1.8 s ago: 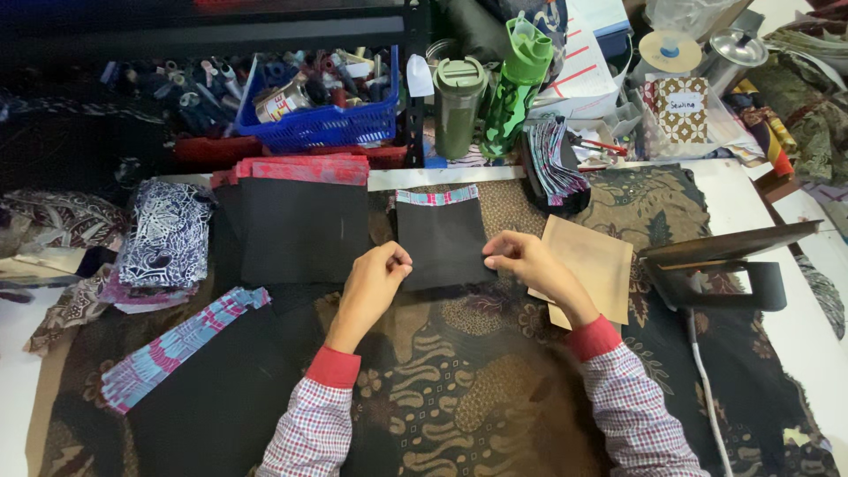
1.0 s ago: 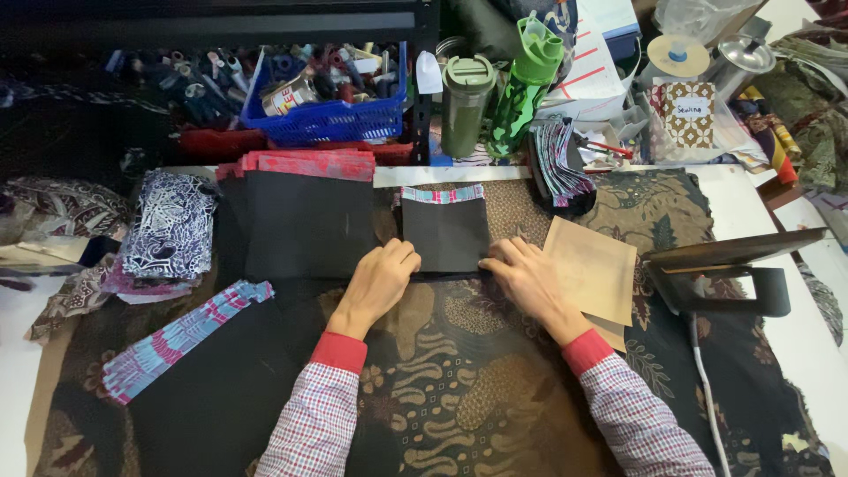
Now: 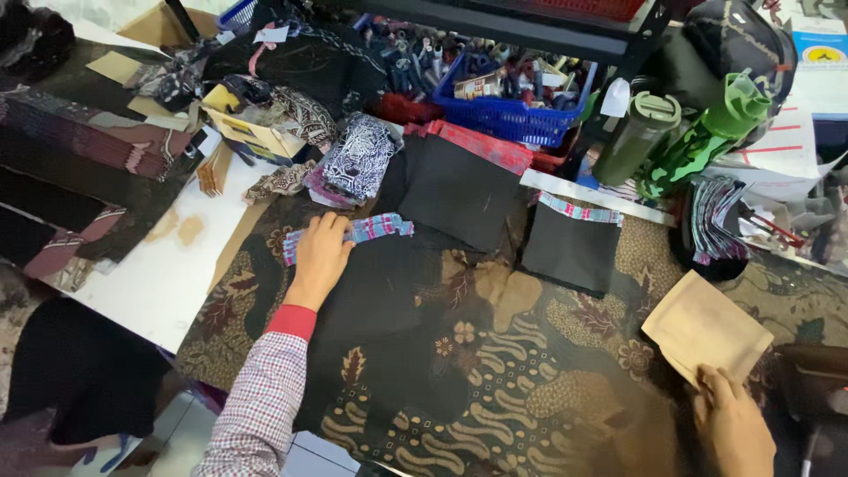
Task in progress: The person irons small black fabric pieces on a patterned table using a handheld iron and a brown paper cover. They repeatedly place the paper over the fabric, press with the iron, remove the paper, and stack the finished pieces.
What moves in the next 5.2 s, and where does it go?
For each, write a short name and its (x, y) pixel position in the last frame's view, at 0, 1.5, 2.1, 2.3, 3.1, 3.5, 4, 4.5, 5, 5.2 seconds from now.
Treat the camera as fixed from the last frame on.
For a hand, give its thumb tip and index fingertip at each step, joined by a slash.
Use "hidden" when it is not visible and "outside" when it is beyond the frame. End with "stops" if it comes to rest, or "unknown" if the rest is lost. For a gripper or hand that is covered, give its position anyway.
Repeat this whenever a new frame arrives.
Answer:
black fabric square with blue-pink trim: (360, 288) (537, 384) stops
large brown cardboard template: (706, 333) (704, 354) (535, 392) (531, 396) (536, 395) (534, 397) stops
left hand: (352, 242)/(348, 229) (536, 464)/(544, 453) (486, 393)/(497, 329) (487, 413)/(497, 332) (482, 426)/(502, 332) (480, 429)/(501, 335) (470, 434)/(503, 340) (474, 435)/(507, 342) stops
right hand: (698, 394)/(703, 367) (743, 454)/(736, 407) (562, 464)/(544, 416) (557, 467)/(539, 419) (571, 458)/(567, 422) (571, 459)/(567, 425) (567, 468)/(569, 430) (574, 467)/(572, 431) stops

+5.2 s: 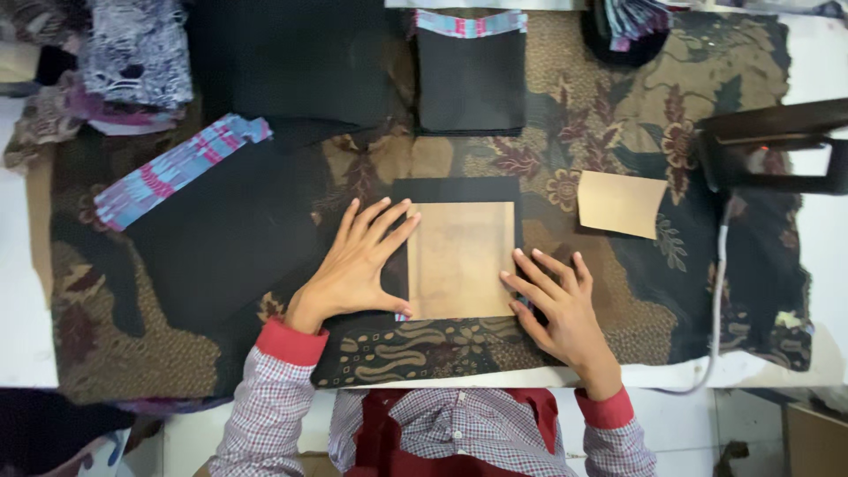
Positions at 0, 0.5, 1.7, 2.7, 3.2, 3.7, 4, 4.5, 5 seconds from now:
handheld electric iron: (778, 148) (778, 148) (778, 148) (778, 148) (799, 173) (574, 330) (562, 321) (555, 281) (541, 253)
left hand: (410, 317)/(416, 214) (410, 321)/(418, 216) (484, 288)/(507, 248) (485, 292)/(519, 270) (488, 295)/(517, 272) (486, 299)/(510, 284) (486, 286)/(505, 264) (476, 291)/(488, 243) (475, 290)/(490, 239)
right hand: (513, 305)/(505, 274) (513, 306)/(504, 275) (517, 304)/(542, 287) (677, 254)/(731, 243) (821, 173)/(825, 187) (574, 315)/(603, 322) (564, 303)/(600, 313) (560, 264)/(596, 271) (548, 234)/(583, 235)

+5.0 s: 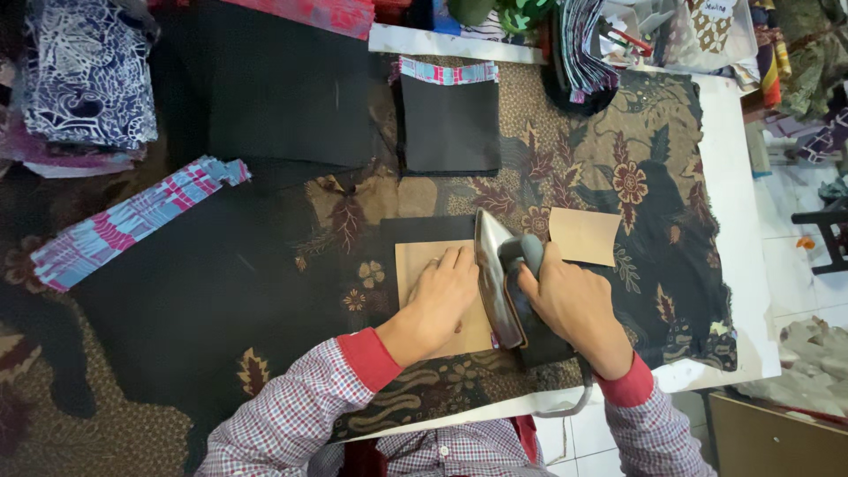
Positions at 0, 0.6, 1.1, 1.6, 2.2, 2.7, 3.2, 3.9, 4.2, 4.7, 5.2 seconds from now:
small brown paper cover: (583, 236) (583, 236) (583, 236) (583, 236) (587, 231) (520, 279) (489, 226) (587, 218) stops
handheld electric iron: (514, 285) (516, 282) (528, 354) (738, 215) (703, 202) stops
left hand: (454, 325)/(466, 274) (455, 323)/(468, 271) (455, 324)/(494, 263) (453, 324)/(491, 267) (453, 324)/(491, 265) (454, 323)/(484, 252) (456, 320)/(500, 240) (424, 308)/(459, 228) (379, 315)/(385, 268) (400, 342)/(384, 294) (406, 344)/(405, 277)
right hand: (521, 267)/(550, 266) (521, 266)/(547, 262) (531, 343)/(560, 340) (715, 247)/(739, 246) (579, 256)/(576, 218) (527, 302)/(497, 272) (487, 251)/(468, 228) (449, 326)/(449, 279) (425, 329)/(414, 280) (427, 329)/(412, 282) (429, 328)/(421, 277)

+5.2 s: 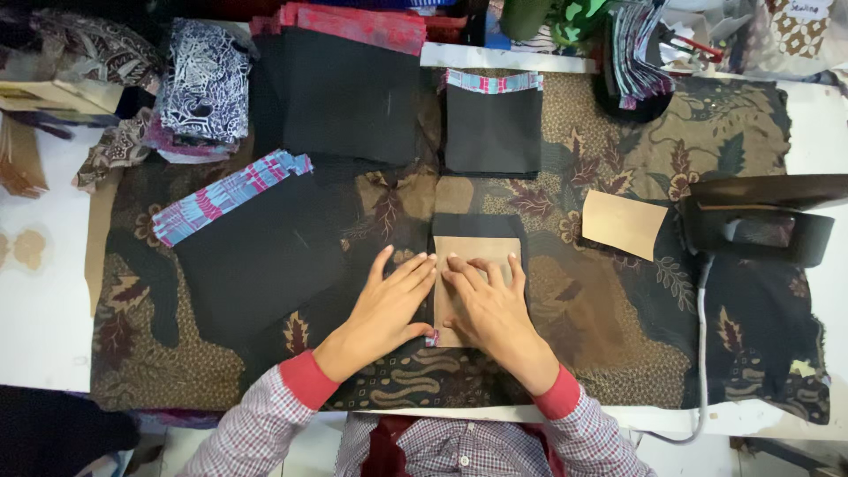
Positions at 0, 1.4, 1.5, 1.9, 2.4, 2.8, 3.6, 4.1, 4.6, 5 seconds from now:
handheld electric iron: (762, 217) (491, 402) (485, 401) (476, 380) (466, 352) (462, 332) (459, 287) (462, 271) (561, 264) (767, 166)
left hand: (429, 333)/(433, 269) (432, 329)/(437, 267) (433, 330)/(438, 269) (429, 284)/(439, 276) (434, 254)/(443, 258) (456, 244)/(453, 249) (453, 200)/(453, 198) (412, 310)/(425, 298) (440, 316)/(442, 301) (465, 320)/(459, 299)
right hand: (452, 320)/(446, 269) (496, 411)/(523, 387) (487, 412)/(516, 387) (474, 391)/(502, 369) (466, 349)/(495, 341) (462, 328)/(493, 326) (459, 276)/(489, 275) (458, 252)/(489, 252) (577, 257)/(601, 244) (763, 192)/(785, 193)

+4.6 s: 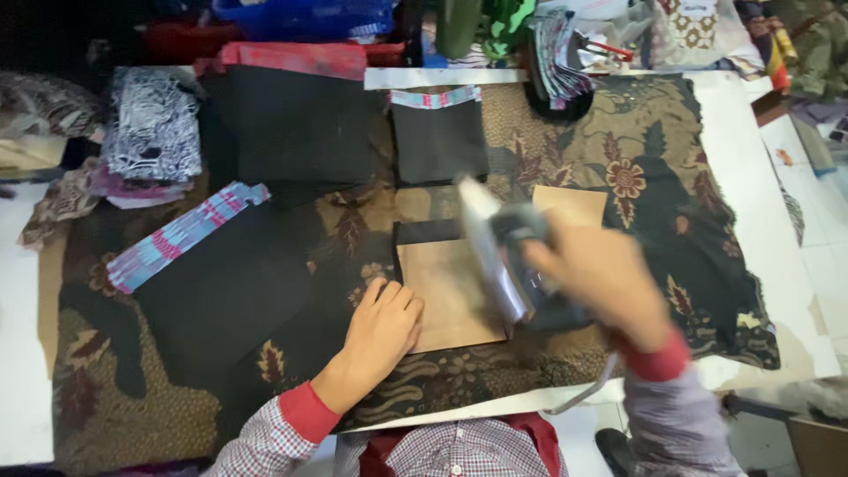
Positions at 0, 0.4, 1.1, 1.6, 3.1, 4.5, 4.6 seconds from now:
small brown paper cover: (570, 211) (570, 211) (428, 229) (396, 252) (568, 196) stops
handheld electric iron: (519, 258) (677, 154) (669, 156) stops
left hand: (417, 324)/(417, 310) (441, 325)/(433, 306) (450, 325)/(445, 313) (453, 314)/(448, 305) (465, 286)/(484, 261) (473, 272)/(481, 252) (472, 273)/(481, 251)
right hand: (532, 250)/(552, 237) (680, 176)/(697, 175) (449, 256)/(420, 245) (411, 274)/(384, 265) (481, 229)/(480, 210) (490, 248)/(485, 225) (491, 251)/(488, 230)

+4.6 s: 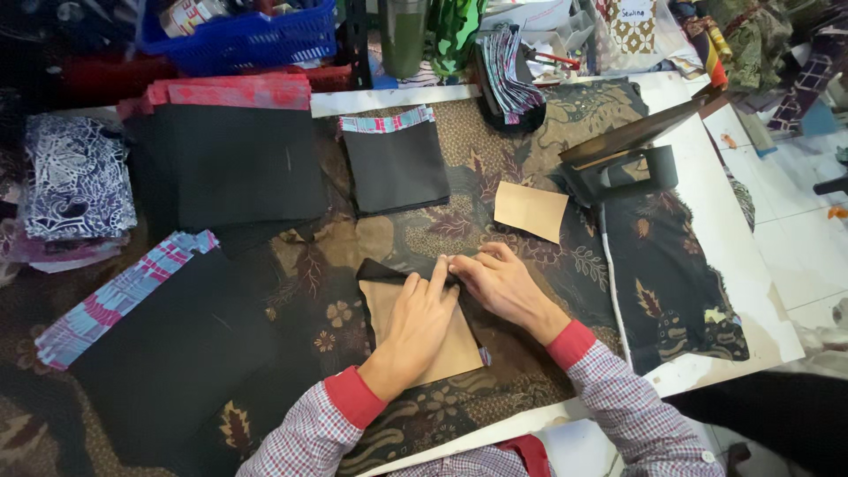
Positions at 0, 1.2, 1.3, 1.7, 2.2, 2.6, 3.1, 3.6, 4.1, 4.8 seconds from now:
black fabric square with blue-pink trim: (421, 318) (423, 327) (423, 328) (419, 337) (411, 329) stops
handheld electric iron: (625, 160) (526, 283) (515, 284) (512, 287) (520, 287) (520, 287) (520, 287) (520, 287) (520, 287) (502, 285)
left hand: (444, 306)/(451, 282) (447, 320)/(457, 292) (447, 320)/(456, 294) (389, 309)/(392, 296) (353, 304)/(340, 297) (354, 308)/(349, 293) (355, 313)/(357, 301) (361, 318)/(358, 299) (364, 316)/(354, 301) (362, 317)/(355, 306)
right hand: (461, 280)/(455, 260) (498, 276)/(533, 262) (486, 281)/(518, 267) (479, 284)/(510, 250) (378, 300)/(378, 256) (374, 287)/(374, 267) (351, 286)/(368, 275) (361, 288)/(363, 282) (367, 303)/(358, 295) (463, 275)/(505, 264)

